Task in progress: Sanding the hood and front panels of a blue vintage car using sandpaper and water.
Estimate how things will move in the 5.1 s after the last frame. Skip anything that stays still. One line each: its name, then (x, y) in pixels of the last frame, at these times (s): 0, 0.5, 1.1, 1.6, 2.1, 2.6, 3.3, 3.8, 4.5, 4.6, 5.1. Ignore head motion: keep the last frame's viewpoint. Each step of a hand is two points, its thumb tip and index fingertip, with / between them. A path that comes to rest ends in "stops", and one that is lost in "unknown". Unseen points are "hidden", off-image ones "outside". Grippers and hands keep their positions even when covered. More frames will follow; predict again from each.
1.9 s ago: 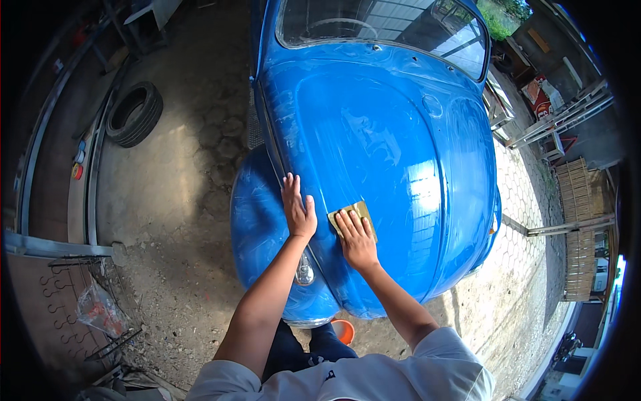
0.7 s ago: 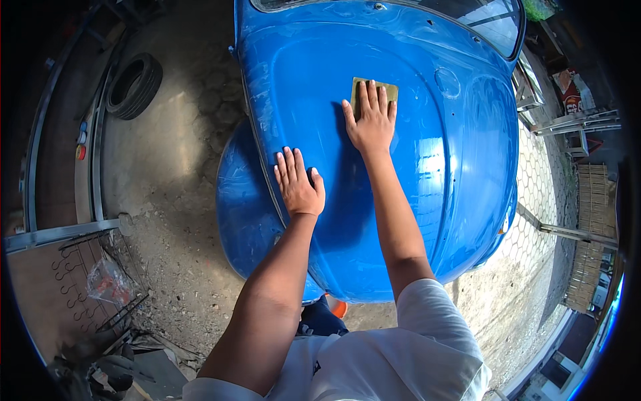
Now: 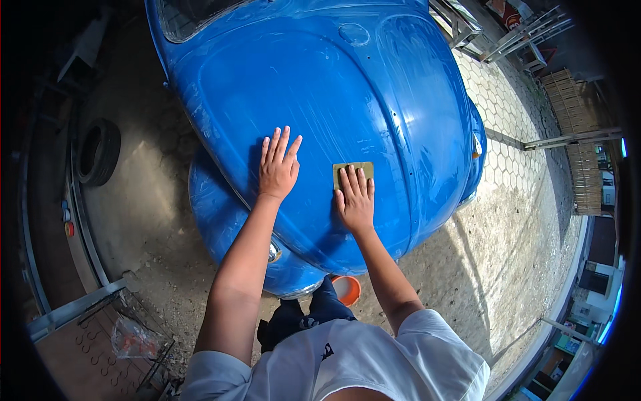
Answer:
olive sandpaper sheet: (354, 180) (322, 51) (340, 64) (337, 101) (365, 267) (380, 310) (372, 323) (342, 285) (342, 289) (335, 293) (334, 304)
orange plastic bucket: (346, 290) (346, 290) (346, 290) (346, 290) (346, 290) (346, 290) (346, 290) (346, 290) (343, 291) (334, 297) (306, 314)
left hand: (297, 154)/(297, 133) (295, 118)/(277, 98) (292, 121)/(275, 102) (292, 112)/(276, 94) (300, 266)/(294, 253) (259, 312)/(258, 307) (308, 324)/(306, 322) (329, 308)/(325, 308) (341, 306)/(345, 306) (335, 308)/(339, 307) (304, 311)/(308, 314)
right hand: (339, 189)/(344, 168) (309, 60)/(308, 43) (314, 77)/(330, 54) (325, 111)/(325, 96) (365, 265)/(365, 258) (394, 304)/(385, 299) (379, 319)/(370, 314) (335, 292)/(345, 278) (338, 293)/(340, 285) (333, 297)/(332, 289) (332, 301)/(329, 297)

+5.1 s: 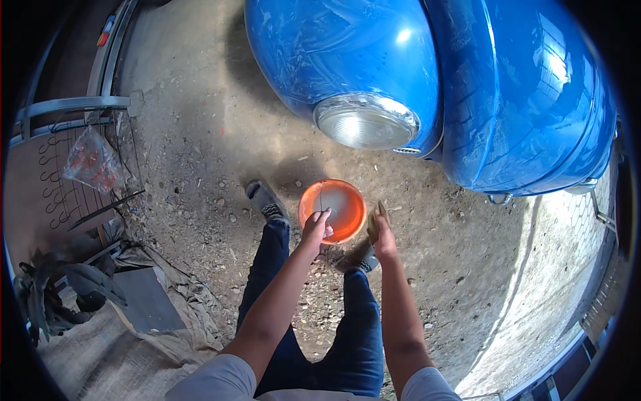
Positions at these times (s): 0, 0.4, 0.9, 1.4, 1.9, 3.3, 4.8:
olive sandpaper sheet: (377, 222) (296, 175) (243, 129) (229, 77) outside outside hidden
orange plastic bucket: (332, 211) (248, 150) (226, 129) (229, 118) stops
left hand: (328, 209)/(330, 216) (263, 158)/(268, 165) (230, 141)/(235, 143) (210, 166)/(217, 168) (240, 71)/(251, 74) outside unknown
right hand: (379, 213)/(373, 209) (326, 164)/(300, 161) (250, 113)/(244, 114) (250, 59)/(239, 57) outside unknown

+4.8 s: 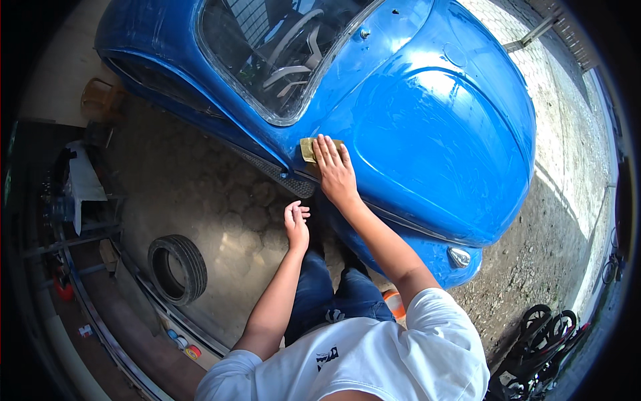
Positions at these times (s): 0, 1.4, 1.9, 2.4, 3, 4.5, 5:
olive sandpaper sheet: (317, 152) (400, 71) (424, 66) (394, 55) (409, 34) (375, 47) (379, 50)
left hand: (295, 206)/(300, 202) (367, 109)/(369, 102) (384, 90)/(374, 61) (374, 91)/(366, 65) (378, 97)/(371, 69) unknown
right hand: (319, 165)/(318, 142) (395, 73)/(409, 61) (422, 67)/(437, 61) (390, 59)/(402, 47) (411, 32)/(418, 30) (379, 55)/(376, 39) (382, 60)/(381, 43)

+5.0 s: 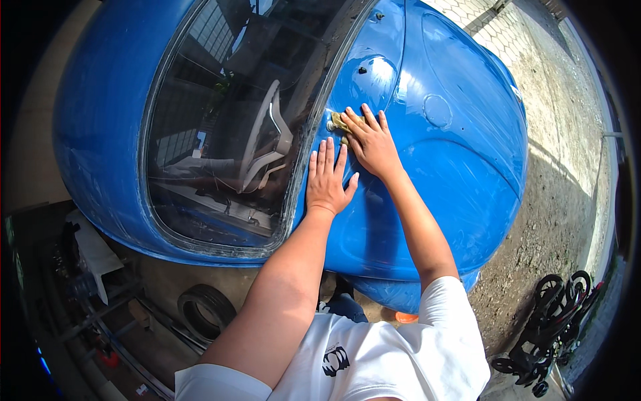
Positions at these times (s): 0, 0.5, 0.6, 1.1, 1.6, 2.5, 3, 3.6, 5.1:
olive sandpaper sheet: (344, 124) (364, 99) (364, 112) (353, 236) (346, 250) (280, 241) (288, 234) (297, 228) (378, 315)
left hand: (355, 175)/(341, 144) (362, 170)/(340, 137) (363, 167)/(337, 135) (360, 206)/(343, 172) (331, 257)/(320, 233) (296, 283)/(289, 270) (303, 286)/(304, 276) (309, 281)/(312, 274) (323, 290)/(327, 280)
right hand: (349, 136)/(344, 114) (359, 105)/(376, 85) (362, 118)/(376, 97) (353, 245)/(360, 227) (344, 258)/(351, 239) (286, 240)/(294, 219) (289, 239)/(294, 219) (298, 231)/(299, 212) (397, 321)/(385, 307)

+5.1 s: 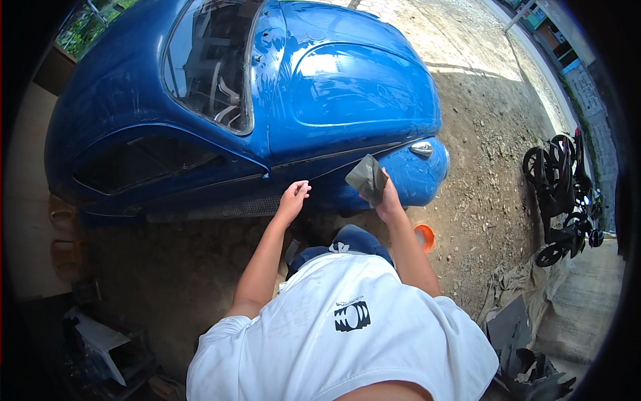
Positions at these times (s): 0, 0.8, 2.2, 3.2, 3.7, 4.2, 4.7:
olive sandpaper sheet: (367, 179) (433, 260) (415, 237) (420, 242) (453, 203) (402, 130) (422, 128)
left hand: (306, 184)/(308, 183) (430, 253)/(422, 249) (404, 233)/(401, 233) (418, 237)/(415, 236) (435, 183)/(435, 179) (396, 109)/(398, 103) (421, 111)/(425, 102)
right hand: (385, 169)/(368, 169) (441, 262)/(435, 256) (413, 241)/(418, 237) (431, 247)/(424, 242) (466, 207)/(457, 194) (403, 123)/(417, 124) (429, 122)/(436, 129)

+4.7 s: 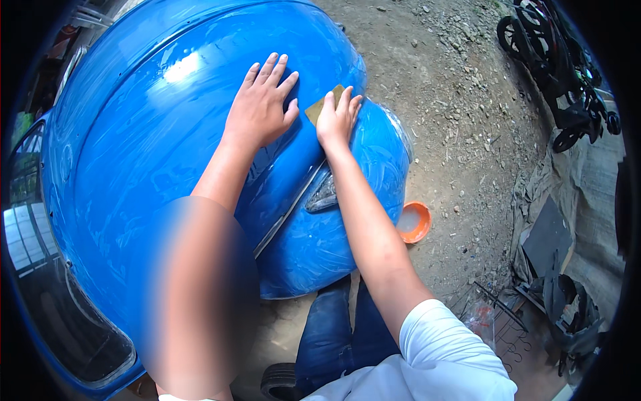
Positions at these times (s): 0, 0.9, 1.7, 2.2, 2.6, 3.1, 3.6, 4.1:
olive sandpaper sheet: (325, 107) (342, 77) (300, 41) (342, 79) (342, 106) (338, 152) (365, 194) (362, 187)
left hand: (294, 97)/(294, 69) (320, 78)/(312, 45) (312, 78)/(289, 45) (319, 78)/(295, 46) (314, 73)/(295, 41) (313, 64)/(296, 38) (356, 219)/(359, 199) (348, 224)/(341, 197)
right hand: (330, 92)/(354, 88) (346, 64)/(353, 65) (290, 29)/(295, 17) (343, 60)/(342, 53) (332, 99)/(328, 82) (337, 145)/(342, 124) (360, 206)/(365, 183) (353, 183)/(377, 158)

